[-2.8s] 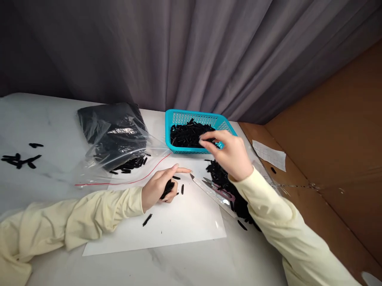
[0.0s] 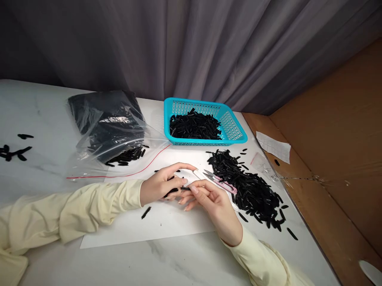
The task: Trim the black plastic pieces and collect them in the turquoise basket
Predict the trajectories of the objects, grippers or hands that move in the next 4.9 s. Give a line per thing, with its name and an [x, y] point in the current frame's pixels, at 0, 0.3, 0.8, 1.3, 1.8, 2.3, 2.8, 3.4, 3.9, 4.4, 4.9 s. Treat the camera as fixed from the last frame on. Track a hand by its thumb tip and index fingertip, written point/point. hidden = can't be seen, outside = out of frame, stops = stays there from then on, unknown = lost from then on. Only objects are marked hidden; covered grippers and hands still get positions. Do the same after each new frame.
handful of black plastic pieces: [172, 191] [172, 191] [171, 191] [169, 186] [168, 186] [168, 187] [168, 188] [168, 185] [168, 182] [168, 184] [170, 181]
black plastic piece: [186, 188] [188, 188] [194, 185] [196, 184] [195, 185] [195, 185] [194, 185] [193, 185] [192, 184] [192, 186] [211, 148]
left hand: [190, 181]/[196, 170] [188, 183]/[196, 169] [190, 181]/[196, 174] [189, 186]/[198, 183] [187, 186]/[195, 183] [187, 186]/[195, 184] [187, 187]/[197, 183] [186, 182]/[193, 185] [187, 179]/[188, 187] [186, 181]/[188, 188] [181, 162]/[189, 171]
right hand: [192, 186]/[189, 190] [195, 188]/[192, 190] [202, 186]/[199, 188] [203, 187]/[201, 187] [203, 185]/[203, 186] [204, 185]/[202, 187] [198, 190]/[194, 185] [199, 189]/[191, 185] [198, 187]/[188, 190] [199, 183]/[185, 193] [214, 150]/[209, 152]

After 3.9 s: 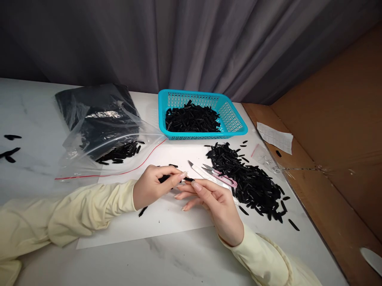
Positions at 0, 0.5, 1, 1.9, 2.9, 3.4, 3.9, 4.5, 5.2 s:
black plastic piece: [189, 180] [189, 181] [207, 141] hidden hidden hidden hidden hidden hidden
black plastic piece: hidden hidden hidden [173, 179] [195, 175] [193, 178] stops
left hand: [184, 175]/[185, 183] [183, 176]/[185, 183] [177, 157]/[187, 166] [180, 160]/[185, 162] [186, 176]/[191, 172] [185, 180]/[194, 176] [184, 178]/[191, 182] [184, 178]/[187, 188] [184, 178]/[193, 176]
right hand: [195, 182]/[185, 185] [196, 178]/[182, 189] [211, 142]/[206, 145] [173, 174]/[176, 178] [199, 174]/[200, 177] [198, 178]/[195, 181] [198, 177]/[190, 183] stops

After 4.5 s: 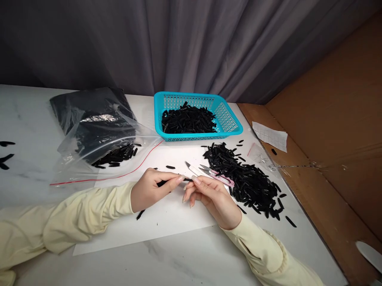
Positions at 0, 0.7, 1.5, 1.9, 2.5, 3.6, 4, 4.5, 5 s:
black plastic piece: [188, 180] [188, 179] [189, 183] [189, 186] [210, 170] hidden hidden hidden hidden
left hand: [181, 179]/[184, 189] [180, 179]/[190, 177] [183, 182]/[192, 182] [180, 184]/[195, 181] [179, 172]/[189, 171] [179, 161]/[183, 177] [184, 174]/[189, 172] [185, 178]/[190, 168] [182, 179]/[190, 172]
right hand: [194, 177]/[187, 188] [194, 179]/[186, 186] [193, 187]/[186, 189] [192, 190]/[185, 193] [216, 170]/[210, 177] [164, 188]/[167, 192] [191, 176]/[192, 182] [192, 182]/[185, 176] [193, 184]/[185, 176]

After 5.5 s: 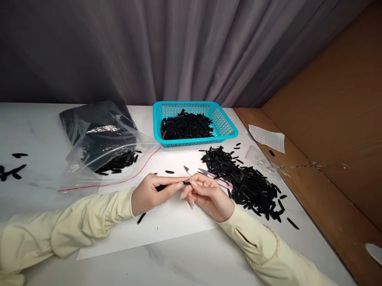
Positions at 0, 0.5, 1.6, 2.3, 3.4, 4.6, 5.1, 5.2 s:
black plastic piece: [187, 184] [187, 183] [185, 183] [185, 183] [187, 188] [188, 175] hidden hidden
left hand: [179, 184]/[188, 179] [179, 184]/[187, 179] [180, 186]/[188, 181] [178, 186]/[187, 178] [179, 190]/[189, 185] [179, 178]/[184, 192] [170, 159]/[184, 167] [170, 160]/[184, 167]
right hand: [191, 182]/[191, 186] [191, 181]/[192, 187] [191, 183]/[192, 188] [191, 184]/[187, 185] [190, 183]/[188, 199] [195, 170]/[189, 183] [174, 169]/[172, 171] [169, 187]/[165, 189]

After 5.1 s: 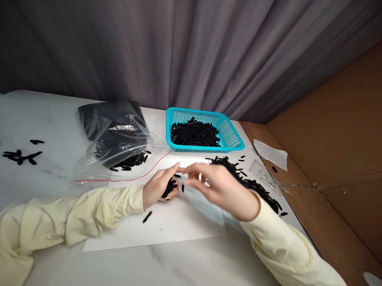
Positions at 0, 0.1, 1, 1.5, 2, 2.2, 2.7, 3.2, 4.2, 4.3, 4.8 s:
handful of black plastic pieces: [169, 188] [169, 190] [171, 196] [171, 194] [172, 196] [171, 194] stops
black plastic piece: hidden hidden [184, 192] [195, 192] [199, 194] [198, 195] [196, 196] [195, 192] stops
left hand: [181, 164]/[191, 172] [182, 165]/[192, 173] [189, 178]/[196, 186] [189, 193]/[198, 189] [186, 193]/[196, 181] [187, 192]/[195, 182] [187, 194]/[195, 191] [187, 192]/[193, 189] [187, 192]/[194, 189] [187, 192]/[194, 190] [185, 191]/[192, 192]
right hand: [186, 174]/[183, 175] [179, 190]/[176, 192] [191, 194]/[191, 198] [200, 194]/[199, 191] [201, 190]/[198, 186] [200, 195]/[195, 187] [200, 194]/[198, 197] [200, 192]/[194, 195] [200, 193]/[195, 192] [201, 195]/[196, 190] [198, 198]/[195, 191]

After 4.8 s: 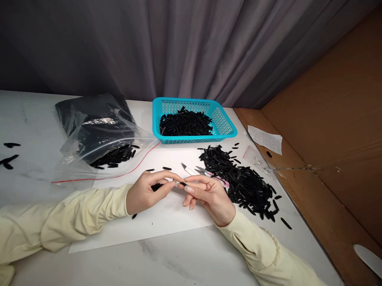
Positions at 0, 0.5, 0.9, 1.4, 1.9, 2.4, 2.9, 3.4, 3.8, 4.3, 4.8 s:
handful of black plastic pieces: [156, 187] [157, 187] [158, 182] [163, 183] [164, 187] [165, 198] [162, 188] [160, 188] stops
black plastic piece: hidden hidden hidden hidden [167, 179] [183, 176] [186, 181] stops
left hand: [174, 183]/[182, 183] [171, 184]/[177, 190] [176, 181]/[180, 174] [175, 185]/[181, 161] [175, 189]/[183, 162] [174, 193]/[189, 172] [178, 185]/[189, 175] [178, 185]/[188, 175] [177, 186]/[188, 180] stops
right hand: [186, 188]/[184, 181] [181, 194]/[179, 183] [195, 168]/[193, 161] [172, 167]/[166, 170] [171, 178]/[172, 181] [186, 171]/[189, 171] [189, 182]/[182, 176] [188, 186]/[182, 179] [188, 185]/[182, 189] [190, 179]/[181, 192] [190, 178]/[182, 194]

